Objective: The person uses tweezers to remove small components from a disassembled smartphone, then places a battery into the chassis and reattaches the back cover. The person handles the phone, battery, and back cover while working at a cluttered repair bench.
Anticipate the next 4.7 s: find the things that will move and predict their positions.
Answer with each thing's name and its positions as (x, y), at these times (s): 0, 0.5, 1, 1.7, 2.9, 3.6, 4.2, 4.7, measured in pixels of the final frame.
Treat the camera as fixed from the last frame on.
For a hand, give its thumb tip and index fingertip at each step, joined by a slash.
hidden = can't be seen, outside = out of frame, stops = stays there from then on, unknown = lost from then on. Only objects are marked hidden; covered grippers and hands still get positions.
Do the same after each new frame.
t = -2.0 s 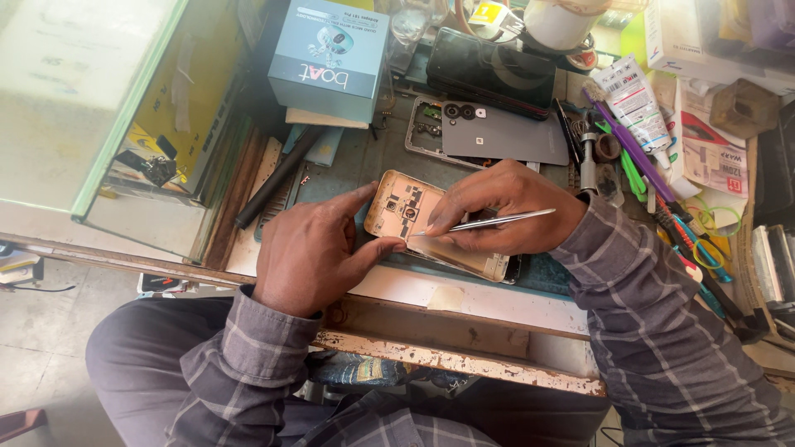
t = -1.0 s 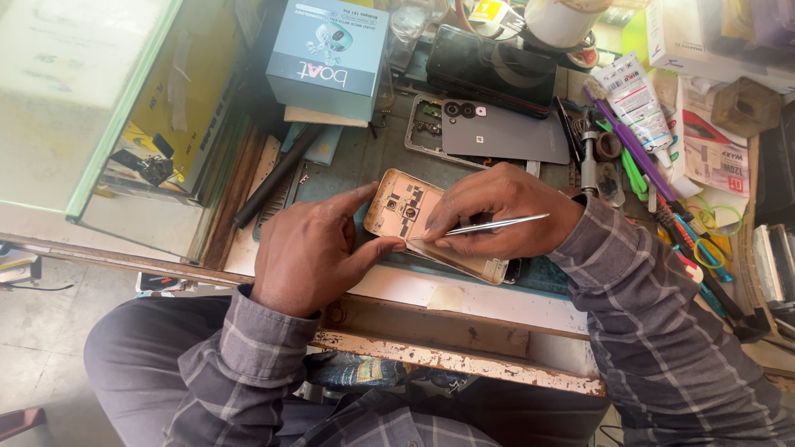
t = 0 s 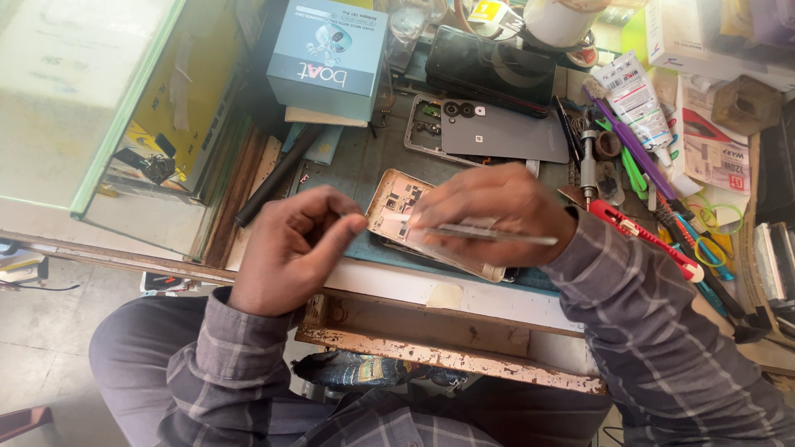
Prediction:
metal tweezers: (484, 233) (484, 194) (489, 192) (539, 155) (531, 165) (529, 167) (519, 162) (496, 174)
gold phone back cover: (432, 226) (432, 226) (432, 226) (432, 226) (447, 217) (448, 215) (421, 203) (410, 218)
left hand: (359, 221)/(356, 228) (315, 227)/(312, 232) (336, 205)/(332, 206) (417, 255)/(370, 172) (378, 230)/(366, 188) (374, 230)/(369, 179) (354, 236)/(347, 146) (395, 275)/(344, 148)
right hand: (432, 245)/(418, 228) (446, 199)/(440, 177) (448, 199)/(445, 178) (503, 176)/(488, 176) (493, 208)/(498, 187) (492, 199)/(494, 186) (493, 190)/(480, 176) (471, 203)/(461, 186)

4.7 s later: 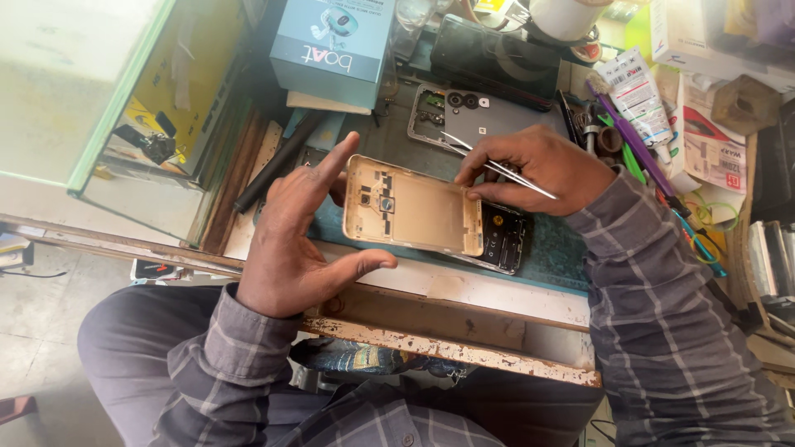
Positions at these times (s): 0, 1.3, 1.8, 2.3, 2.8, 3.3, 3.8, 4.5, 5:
metal tweezers: (499, 168) (493, 160) (483, 173) (480, 179) (480, 183) stops
gold phone back cover: (414, 209) (340, 190) (343, 199) stops
left hand: (396, 267)/(347, 134) (354, 243)/(283, 117) (361, 254)/(294, 115) (358, 254)/(298, 112) stops
right hand: (473, 197)/(463, 179) (462, 186)/(437, 175) (438, 205)/(434, 194) (438, 212)/(431, 201) (439, 218)/(431, 206) stops

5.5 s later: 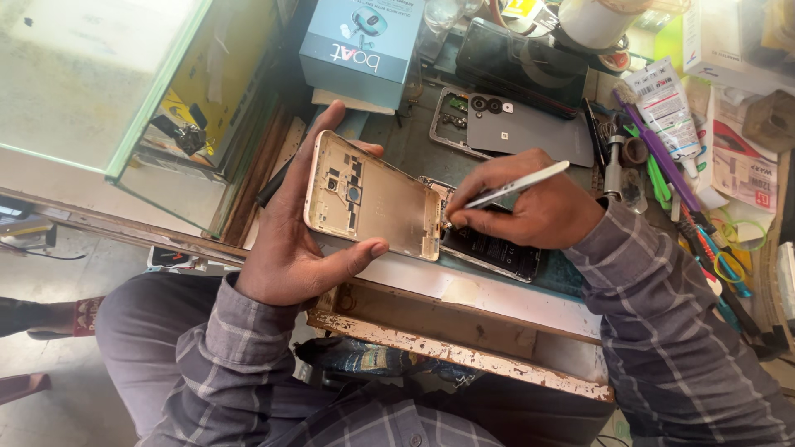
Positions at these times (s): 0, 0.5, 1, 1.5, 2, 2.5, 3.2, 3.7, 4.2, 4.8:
metal tweezers: (506, 190) (504, 187) (528, 180) (523, 184) (525, 188) (523, 189) stops
right hand: (461, 223)/(454, 210) (460, 217)/(453, 204) (475, 214)/(470, 199) (476, 206)/(472, 196) (476, 213)/(468, 201) (471, 214)/(465, 200) (470, 213)/(464, 201) (468, 212)/(467, 200) (469, 205)/(466, 192) (469, 205)/(470, 183)

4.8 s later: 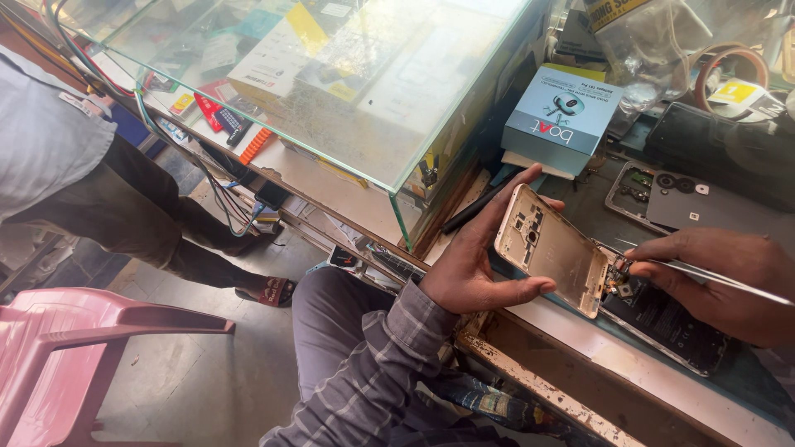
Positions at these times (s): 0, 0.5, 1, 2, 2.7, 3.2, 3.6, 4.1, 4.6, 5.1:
metal tweezers: (696, 271) (696, 273) (680, 279) (687, 250) (688, 258) (688, 260) (688, 262) (686, 268) (682, 273) (692, 260)

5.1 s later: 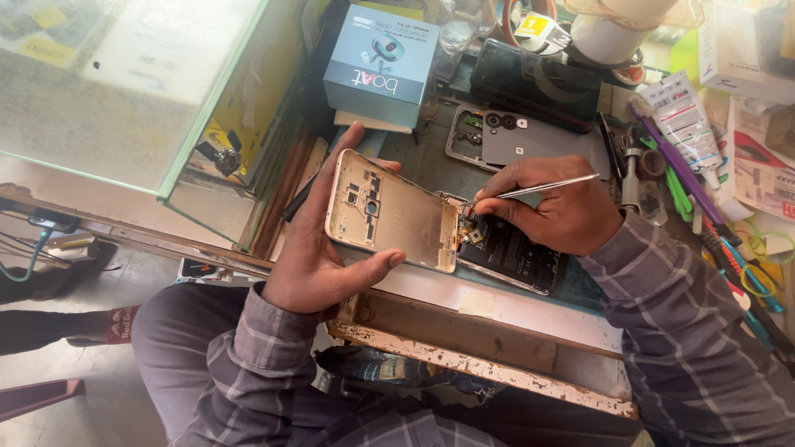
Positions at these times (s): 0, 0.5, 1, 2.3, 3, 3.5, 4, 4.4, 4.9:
metal tweezers: (528, 190) (525, 196) (515, 220) (512, 219) (513, 221) (539, 200) (572, 207) (578, 217) (577, 219)
gold phone back cover: (391, 212) (393, 212) (390, 212) (390, 211) (390, 211) (371, 200) (382, 189) stops
left hand: (400, 257)/(354, 128) (401, 261)/(358, 129) (397, 256)/(357, 130) (398, 260)/(355, 130) (398, 259)/(355, 129) (379, 239)/(321, 114) (355, 212)/(320, 124) (343, 196)/(332, 128) (347, 199)/(333, 128)
right hand: (482, 210)/(484, 199) (482, 218)/(481, 208) (478, 261)/(476, 248) (473, 256)/(474, 241) (473, 258)/(473, 245) (487, 230)/(490, 213) (527, 218)/(521, 194) (539, 226)/(530, 210) (537, 227)/(528, 212)

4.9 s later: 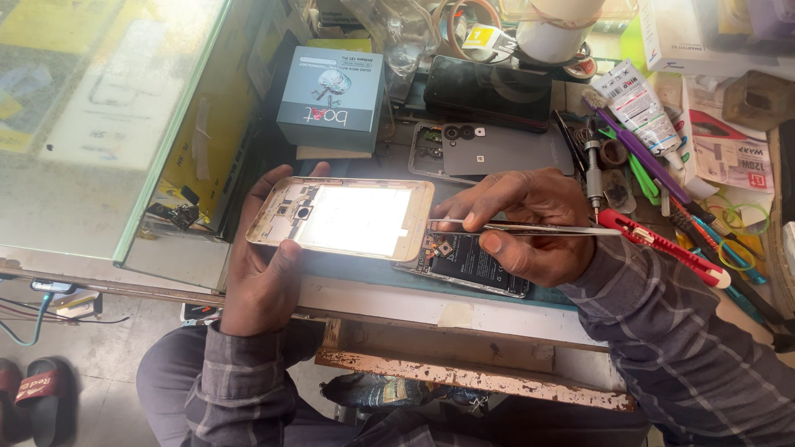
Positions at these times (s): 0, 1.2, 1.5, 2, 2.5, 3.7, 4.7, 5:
metal tweezers: (524, 227) (528, 229) (528, 231) (528, 231) (529, 198) (501, 206) (497, 232) (488, 238)
gold phone back cover: (342, 219) (344, 221) (345, 221) (345, 220) (345, 213) (319, 251) (362, 267) (370, 262)
left hand: (296, 240)/(290, 169) (299, 242)/(294, 169) (306, 244)/(294, 170) (306, 243)/(292, 169) (333, 257)/(257, 167) (389, 287)/(329, 191) (421, 265)/(352, 209) (421, 263)/(362, 201)
right hand: (488, 239)/(476, 226) (488, 243)/(479, 230) (492, 243)/(478, 233) (491, 242)/(477, 233) (488, 211)/(485, 202) (465, 223)/(462, 213) (451, 240)/(440, 229) (446, 246)/(434, 234)

